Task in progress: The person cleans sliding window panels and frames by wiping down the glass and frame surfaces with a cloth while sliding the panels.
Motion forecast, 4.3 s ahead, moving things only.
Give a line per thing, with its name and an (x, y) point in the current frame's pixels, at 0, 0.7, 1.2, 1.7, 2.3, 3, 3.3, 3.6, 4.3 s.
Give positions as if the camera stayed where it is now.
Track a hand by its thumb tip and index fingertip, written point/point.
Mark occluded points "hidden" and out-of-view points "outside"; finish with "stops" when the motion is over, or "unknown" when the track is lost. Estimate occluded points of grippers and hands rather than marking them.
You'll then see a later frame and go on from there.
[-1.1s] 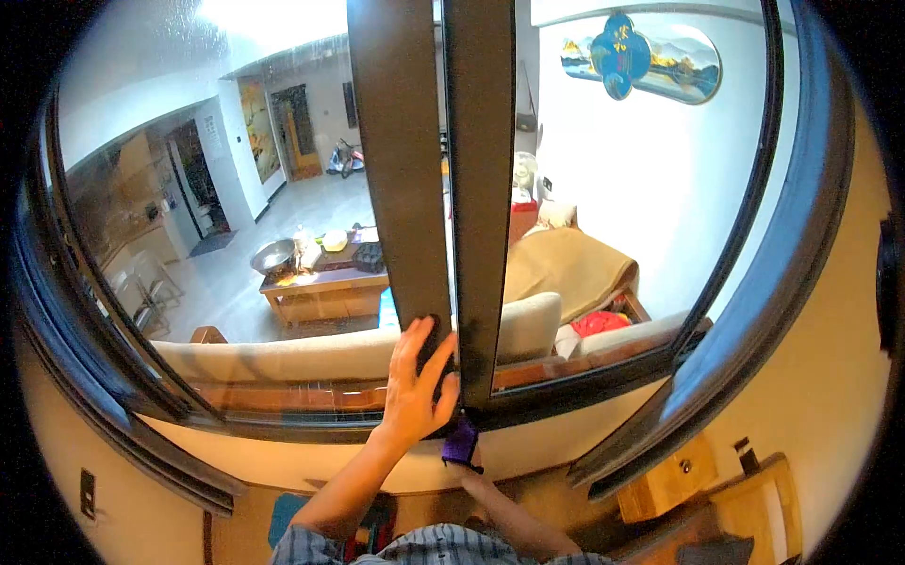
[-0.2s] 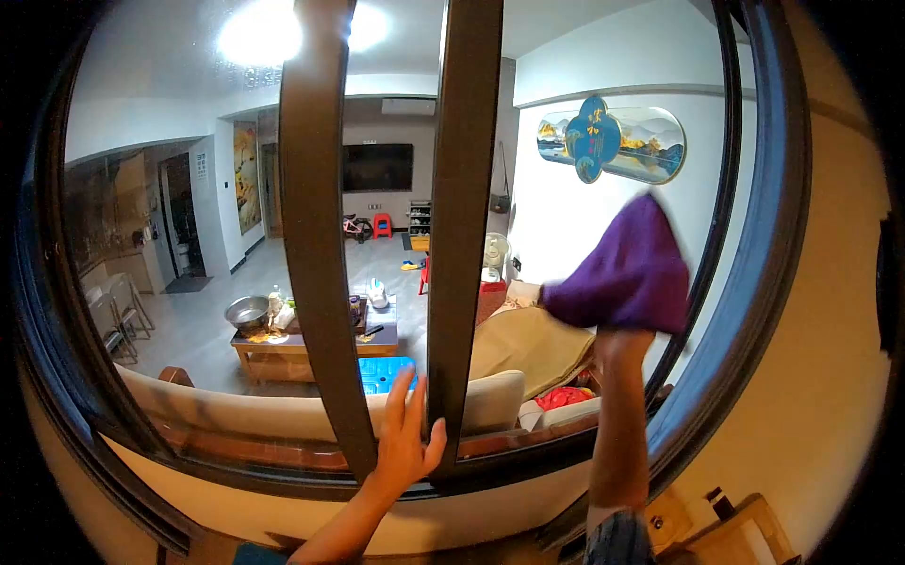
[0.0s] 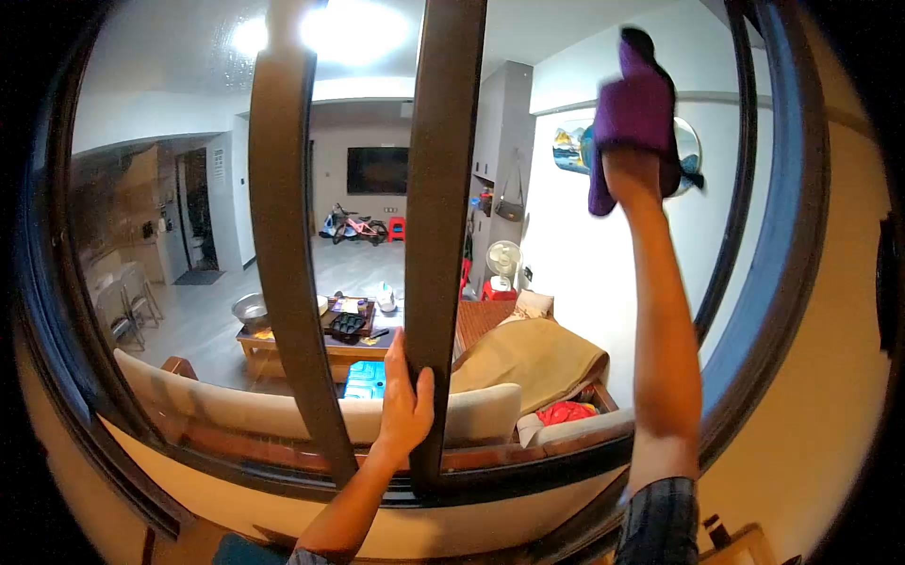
purple and black cleaning cloth: (636, 120) (535, 130) (503, 384) (602, 226) (550, 233) (518, 405) (587, 248) (625, 198) (563, 348)
left hand: (423, 372)/(397, 334) (411, 352)/(397, 329) (476, 380)/(453, 335) (559, 363)/(556, 333) (539, 359)/(535, 336) (523, 415)/(517, 387) (590, 306)/(593, 251) (641, 158)/(634, 114) (576, 375)/(565, 342)
right hand: (593, 141)/(601, 107) (507, 93)/(499, 44) (471, 403)/(453, 388) (590, 208)/(599, 161) (514, 233)/(522, 177) (496, 422)/(474, 405) (573, 238)/(579, 190) (609, 140)/(627, 96) (557, 352)/(558, 320)

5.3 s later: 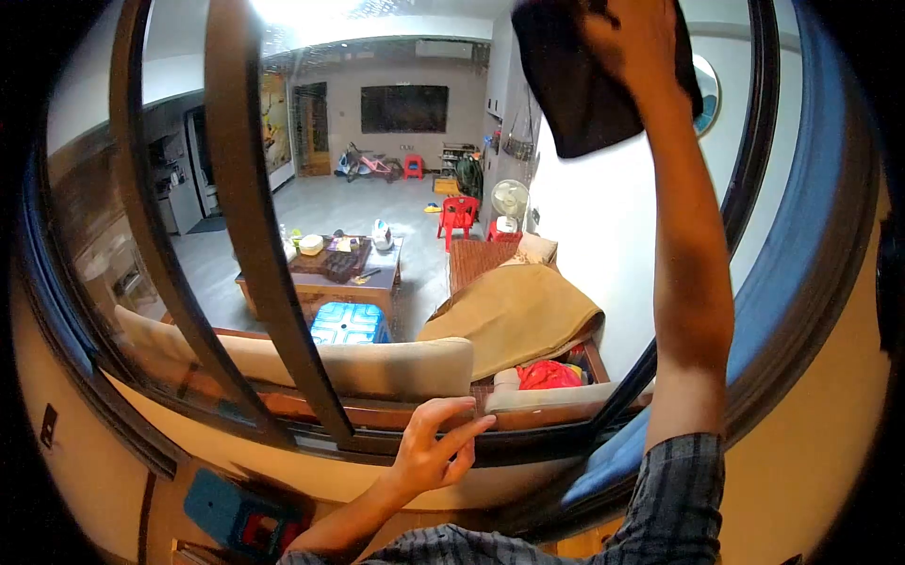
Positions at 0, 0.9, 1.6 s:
purple and black cleaning cloth: (601, 71) (490, 385) (578, 233)
left hand: (463, 440)/(486, 420) (464, 432)/(483, 418) (443, 464)/(466, 454)
right hand: outside (460, 394)/(445, 370) (580, 208)/(588, 142)

